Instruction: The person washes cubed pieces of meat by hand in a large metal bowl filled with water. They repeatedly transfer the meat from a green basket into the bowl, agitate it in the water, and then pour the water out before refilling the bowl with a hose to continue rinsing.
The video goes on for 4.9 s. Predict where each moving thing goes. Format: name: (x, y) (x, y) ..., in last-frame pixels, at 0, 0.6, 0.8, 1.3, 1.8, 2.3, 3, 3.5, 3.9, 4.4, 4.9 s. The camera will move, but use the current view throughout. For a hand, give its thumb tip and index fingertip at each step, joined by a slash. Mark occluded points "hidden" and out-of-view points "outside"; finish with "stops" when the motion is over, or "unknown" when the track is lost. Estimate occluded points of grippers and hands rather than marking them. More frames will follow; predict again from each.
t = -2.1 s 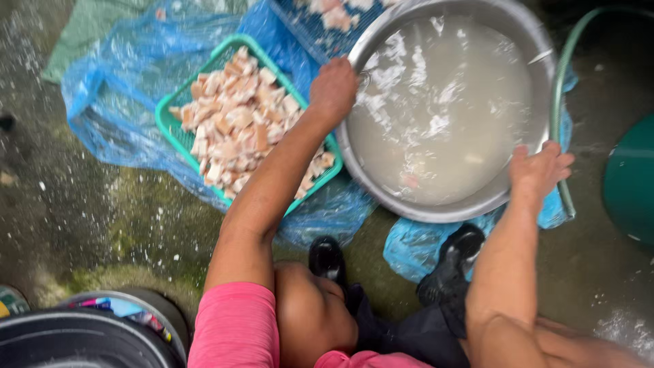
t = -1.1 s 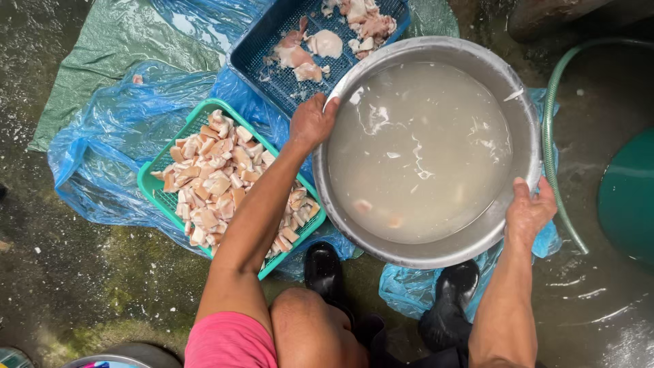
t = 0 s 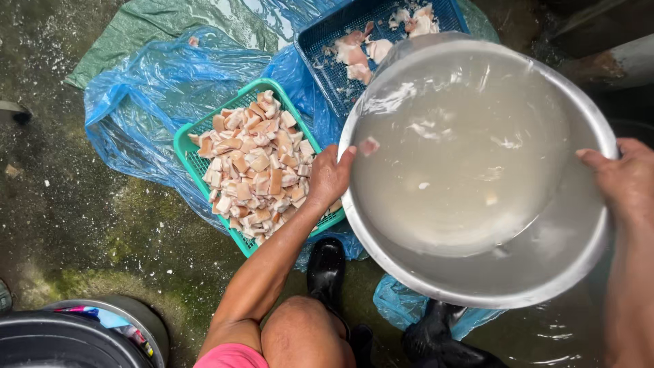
large metal bowl: (478, 172) (490, 162) (483, 166) (500, 148) (503, 134) (510, 101) (512, 95) (521, 126) (489, 163) (493, 169) (494, 166)
green hose: (588, 172) (588, 172) (588, 172) (588, 172) (588, 172) (588, 172) (588, 172) (588, 172) (588, 172) (588, 172) (650, 146)
left hand: (353, 149)/(340, 161) (354, 152)/(341, 165) (350, 156)/(342, 170) (348, 149)/(346, 165) (352, 145)/(355, 160) (351, 146)/(358, 156) (354, 146)/(366, 155) (357, 146)/(362, 154) (385, 153)/(377, 145) (410, 153)/(400, 117) (544, 246)/(546, 241)
right hand: (583, 157)/(601, 152) (592, 125)/(616, 117) (579, 122)/(618, 104) (592, 81)/(625, 65) (612, 43)/(636, 29) outside outside outside (607, 209)/(615, 199) (581, 245)/(590, 238) (526, 268)/(536, 257)

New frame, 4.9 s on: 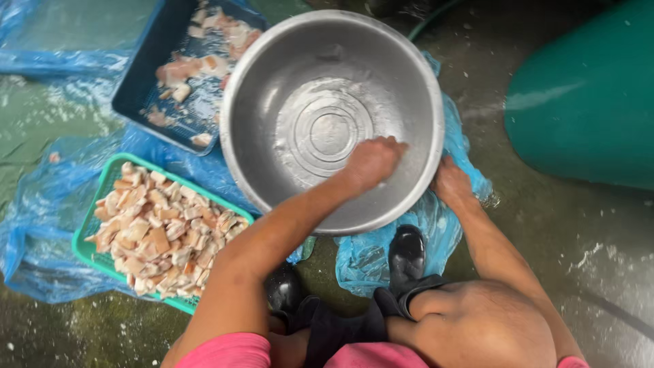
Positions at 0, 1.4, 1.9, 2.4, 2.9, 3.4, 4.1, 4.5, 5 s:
green hose: (431, 20) (327, 29) (353, 55) (355, 33) stops
left hand: (397, 156)/(400, 151) (320, 83)/(324, 67) (335, 99)/(334, 87) (345, 114)/(341, 97) (299, 86)/(311, 75) (137, 82)/(140, 76) (172, 109)/(178, 109) (192, 97)/(197, 92) (190, 88)/(185, 82)
right hand: (430, 177)/(435, 163) (318, 97)/(314, 86) (347, 96)/(362, 83) (381, 93)/(388, 89) (322, 79)/(323, 70) (200, 42)/(196, 39) (193, 85)/(192, 77) (182, 21)/(172, 11) (186, 43)/(179, 32)

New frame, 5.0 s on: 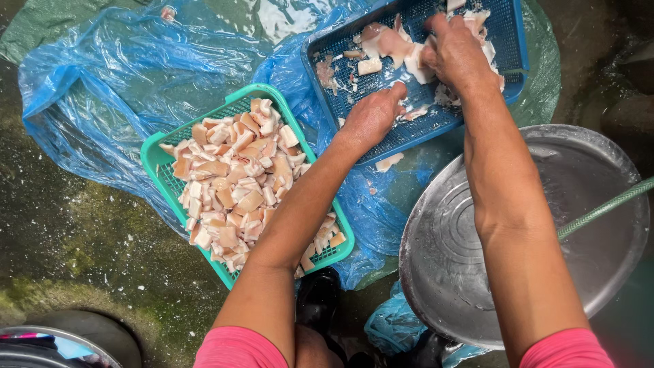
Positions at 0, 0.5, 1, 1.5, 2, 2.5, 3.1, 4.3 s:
pink meat and fat scraps: (414, 51) (414, 51) (414, 51) (414, 51) (414, 51) (414, 51) (414, 51) (432, 61)
handful of meat cubes: hidden hidden hidden (405, 88) (484, 66) (502, 196) (496, 236) (483, 224)
left hand: (401, 109)/(399, 98) (413, 103)/(410, 89) (417, 94)/(403, 92) (397, 77)/(413, 75) (395, 76)/(410, 62) (484, 188)/(492, 178) (484, 221)/(482, 216) (383, 124)/(383, 120)
right hand: (429, 50)/(433, 33) (454, 29)/(466, 2) (445, 60)/(445, 54) (428, 75)/(436, 62) (499, 52)/(492, 43) (513, 185)/(505, 177) (506, 95)/(520, 76) (441, 108)/(444, 77)

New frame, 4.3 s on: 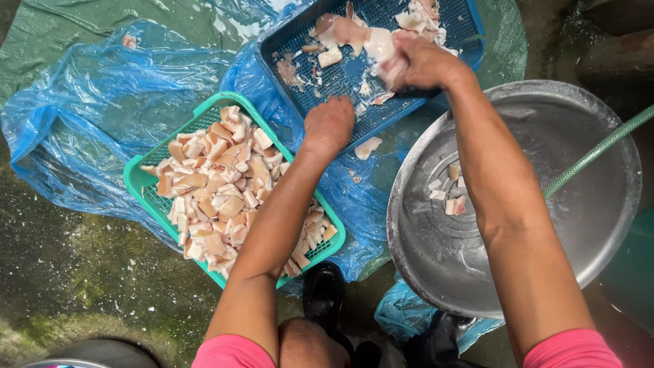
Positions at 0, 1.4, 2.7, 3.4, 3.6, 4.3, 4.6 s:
pink meat and fat scraps: (380, 43) (380, 47) (376, 52) (370, 59) (367, 63) (371, 58) (368, 57)
left hand: (343, 112)/(343, 107) (304, 48)/(302, 28) (316, 49)/(316, 31) (358, 114)/(355, 54) (351, 85)/(352, 62) (345, 90)/(344, 54) (345, 93)/(341, 59)
right hand: (397, 87)/(396, 57) (338, 74)/(332, 58) (403, 94)/(399, 88) (388, 72)/(396, 34) (379, 61)/(383, 44) (421, 70)/(439, 42) (413, 32)/(414, 24)

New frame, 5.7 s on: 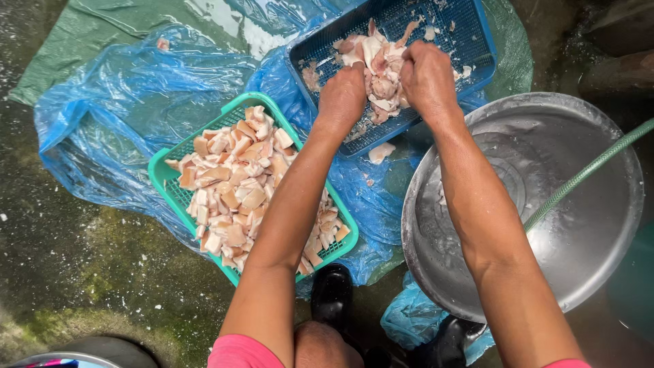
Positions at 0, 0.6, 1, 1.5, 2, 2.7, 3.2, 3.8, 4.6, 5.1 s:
flat pale piece of fat: (381, 152) (381, 152) (381, 152) (381, 152) (386, 149) (401, 155) (391, 105) stops
left hand: (356, 85)/(358, 73) (332, 122)/(334, 106) (251, 165)/(248, 155) (239, 183)/(237, 174) (362, 164)/(364, 161) (390, 164)/(389, 154) (369, 123)/(383, 103) (371, 174)/(376, 172) (376, 181)/(377, 174) (284, 184)/(282, 177)
right hand: (409, 61)/(407, 58) (333, 122)/(331, 121) (296, 162)/(296, 145) (289, 175)/(284, 167) (382, 156)/(389, 144) (398, 159)/(401, 156) (410, 129)/(413, 103) (386, 185)/(381, 168) (385, 177)/(385, 176) (354, 161)/(354, 150)

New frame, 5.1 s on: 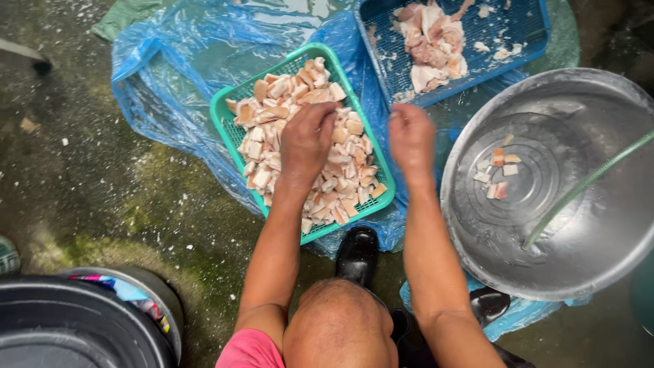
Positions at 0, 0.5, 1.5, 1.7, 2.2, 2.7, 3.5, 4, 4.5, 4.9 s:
green plastic basket: (302, 143) (300, 146) (339, 126) (436, 114) (617, 123) (637, 136) outside outside outside outside
pile of cubed meat: (298, 141) (301, 146) (349, 125) (450, 112) (612, 144) (561, 192) (546, 245) stops
left hand: (334, 113)/(334, 105) (235, 165)/(243, 175) (268, 151)/(268, 172) (378, 133)/(364, 155) (553, 132)/(531, 133) (545, 141)/(536, 133) (591, 178)/(591, 170) (597, 219)/(595, 207) (653, 178)/(629, 184) (629, 178)/(607, 183)
right hand: (396, 113)/(397, 103) (345, 118)/(362, 118) (443, 112)/(451, 126) (558, 122)/(554, 135) outside outside outside outside outside (634, 176)/(626, 170)

